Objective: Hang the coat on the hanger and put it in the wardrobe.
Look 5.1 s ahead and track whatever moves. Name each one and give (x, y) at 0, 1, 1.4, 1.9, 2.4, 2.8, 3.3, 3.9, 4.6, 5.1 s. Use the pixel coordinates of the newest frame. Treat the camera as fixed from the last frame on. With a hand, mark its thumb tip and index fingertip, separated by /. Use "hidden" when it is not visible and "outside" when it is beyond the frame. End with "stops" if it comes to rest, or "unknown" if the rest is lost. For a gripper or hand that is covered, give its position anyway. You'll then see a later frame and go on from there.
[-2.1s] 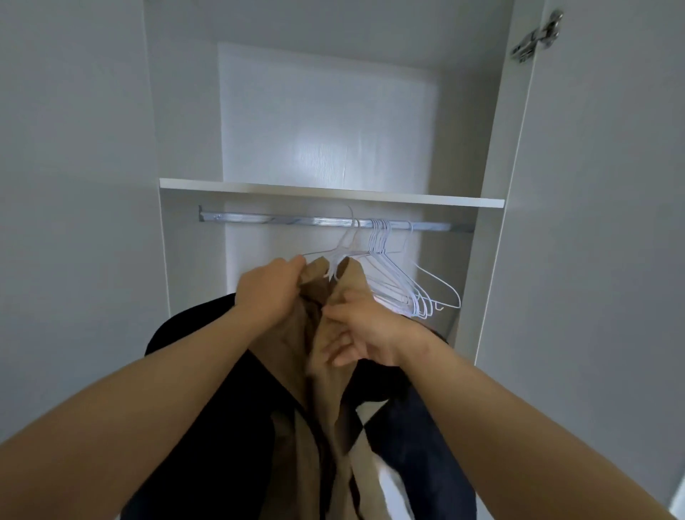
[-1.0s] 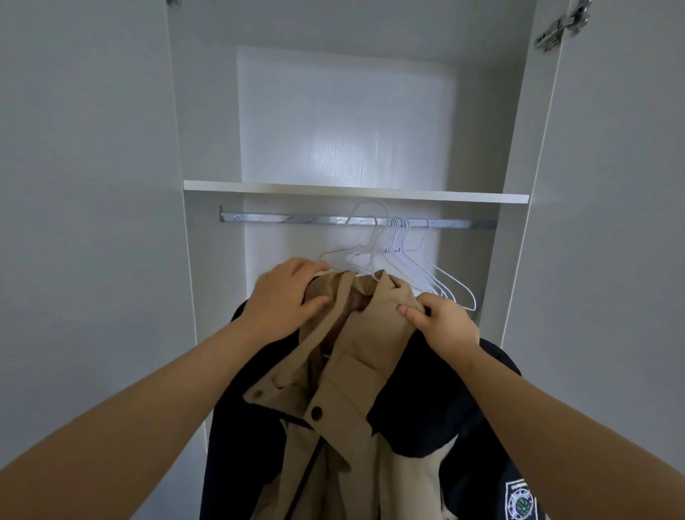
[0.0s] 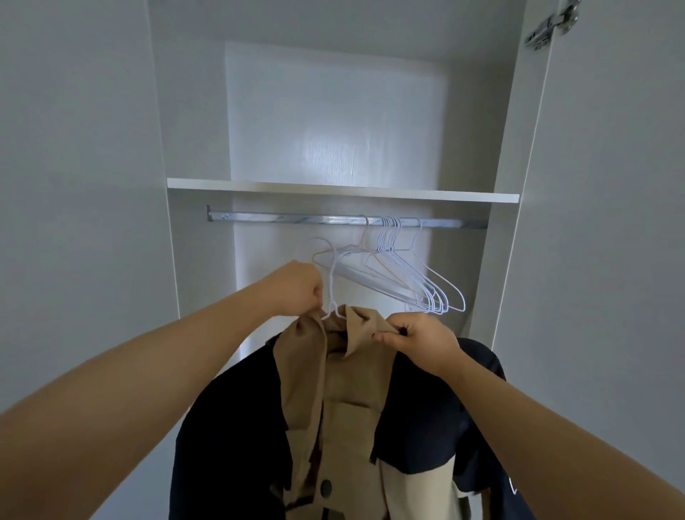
tan and black coat: (342, 423) (364, 390) (361, 372) (278, 301) (247, 282) (248, 294) (240, 301) (237, 314) (251, 369) (251, 369)
white wire hanger: (333, 307) (365, 277) (350, 271) (289, 221) (253, 222) (246, 233) (244, 234) (244, 234) (244, 234) hidden
left hand: (314, 294)/(311, 302) (321, 274)/(330, 272) (312, 288)/(314, 288) (242, 256)/(251, 260) (225, 251)/(226, 248) (215, 272)/(217, 270) (225, 288)/(230, 284) (231, 330)/(232, 324) outside outside
right hand: (373, 332)/(399, 344) (396, 309)/(416, 337) (377, 290)/(385, 313) (294, 263)/(292, 266) (259, 254)/(254, 253) (245, 269)/(242, 273) (244, 283)/(242, 285) (264, 334)/(259, 334) outside outside

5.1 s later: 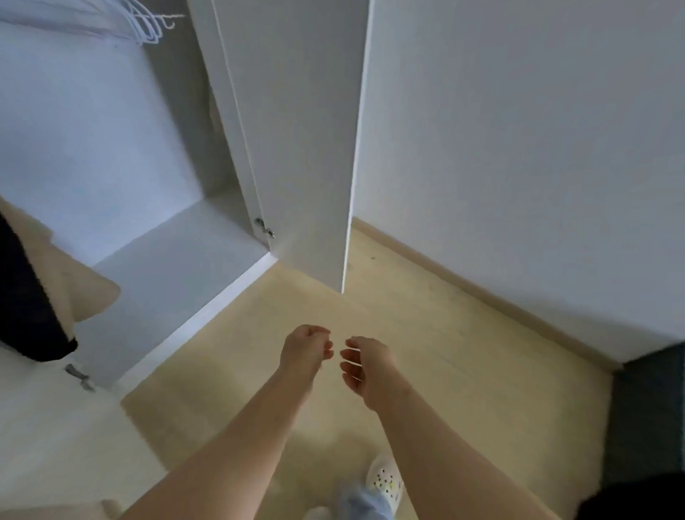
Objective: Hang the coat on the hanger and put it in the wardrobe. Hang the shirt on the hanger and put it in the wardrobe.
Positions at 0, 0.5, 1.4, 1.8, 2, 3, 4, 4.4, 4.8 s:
left hand: (321, 336)/(330, 332) outside outside outside outside outside outside outside outside
right hand: (348, 346)/(343, 348) outside outside outside outside outside outside outside outside

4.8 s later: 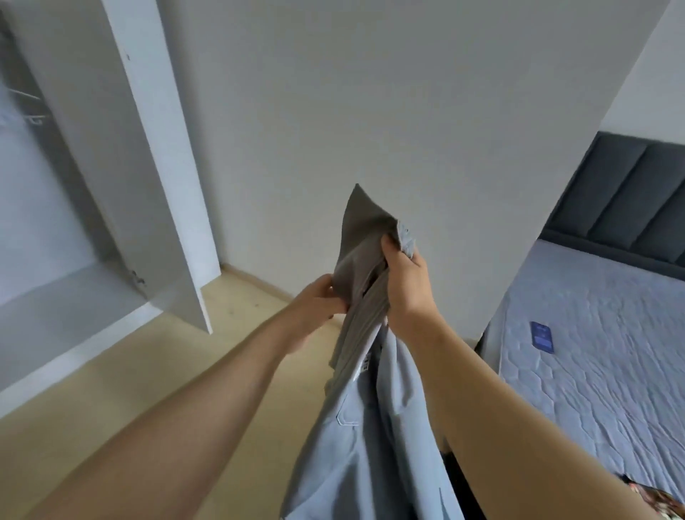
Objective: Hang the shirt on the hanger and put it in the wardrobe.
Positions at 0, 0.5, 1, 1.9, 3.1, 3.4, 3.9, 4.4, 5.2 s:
grey button-up shirt: (369, 402) (214, 311) (137, 278) outside outside outside outside outside outside
left hand: (355, 313)/(359, 290) (175, 221)/(185, 221) (84, 170)/(93, 169) outside outside outside outside outside outside
right hand: (379, 237)/(370, 242) (227, 199)/(220, 195) (106, 186)/(106, 183) outside outside outside outside outside outside

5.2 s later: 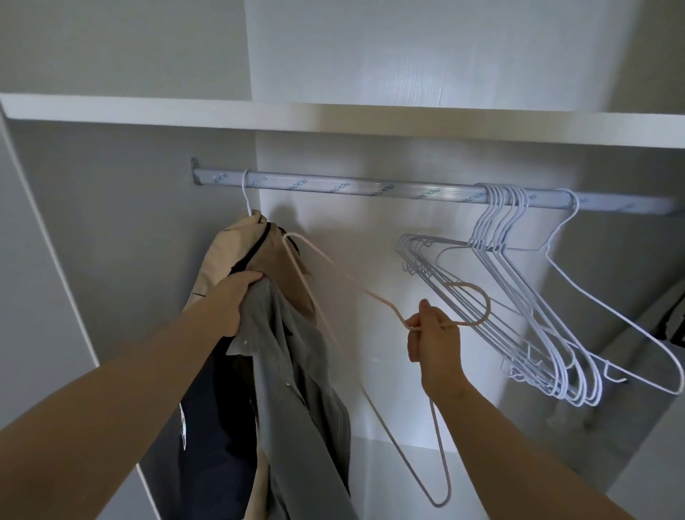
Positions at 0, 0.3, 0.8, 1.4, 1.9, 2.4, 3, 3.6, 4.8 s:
grey button-up shirt: (294, 402) (283, 405) (317, 402) (336, 421) (355, 437) (370, 424) (341, 404) (345, 403) (361, 410)
peach wire hanger: (405, 327) (402, 345) (378, 363) (440, 348) (446, 352) (430, 340) (400, 301) (344, 290) (381, 273)
left hand: (267, 273)/(269, 285) (252, 273)/(248, 284) (355, 276)/(363, 285) (336, 288)/(328, 288) (376, 299)/(380, 312) (395, 317)/(397, 311) (361, 287)/(374, 277) (307, 273)/(299, 277) (347, 289)/(340, 293)
right hand: (419, 301)/(408, 323) (412, 312)/(410, 338) (371, 334)/(369, 318) (446, 319)/(435, 327) (452, 324)/(437, 318) (431, 323)/(429, 340) (403, 404)/(399, 392) (453, 316)/(475, 339) (394, 288)/(390, 303)

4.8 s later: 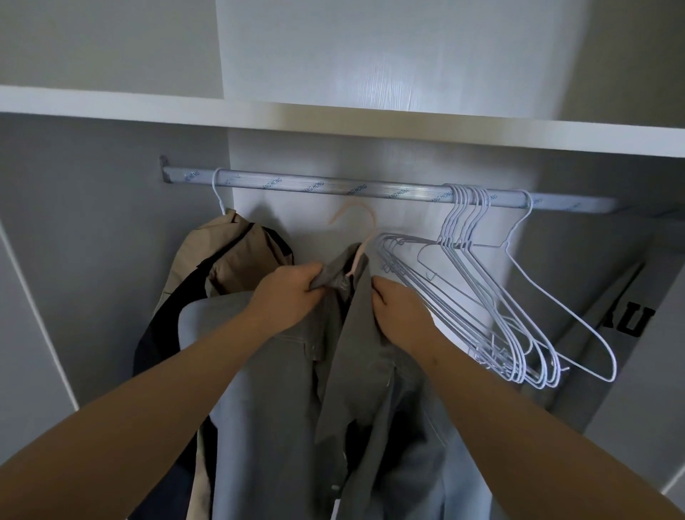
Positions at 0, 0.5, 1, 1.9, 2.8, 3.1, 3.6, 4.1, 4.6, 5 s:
grey button-up shirt: (337, 402) (363, 417) (374, 406) (386, 396) (325, 347) (295, 355) (275, 366) (286, 407) stops
peach wire hanger: (354, 268) (379, 291) (389, 287) (386, 264) (310, 189) (288, 206) stops
left hand: (322, 286)/(315, 289) (340, 354)/(346, 341) (366, 290)/(364, 288) (325, 271)/(330, 276) (265, 252)/(270, 251) (248, 250)/(254, 247) (232, 261)/(238, 259) (271, 330)/(276, 332) outside unknown
right hand: (368, 283)/(364, 298) (391, 299)/(397, 324) (403, 296)/(401, 312) (417, 299)/(414, 304) (314, 237)/(301, 242) (288, 252)/(278, 258) (264, 275)/(259, 272) (284, 345)/(272, 347) outside unknown

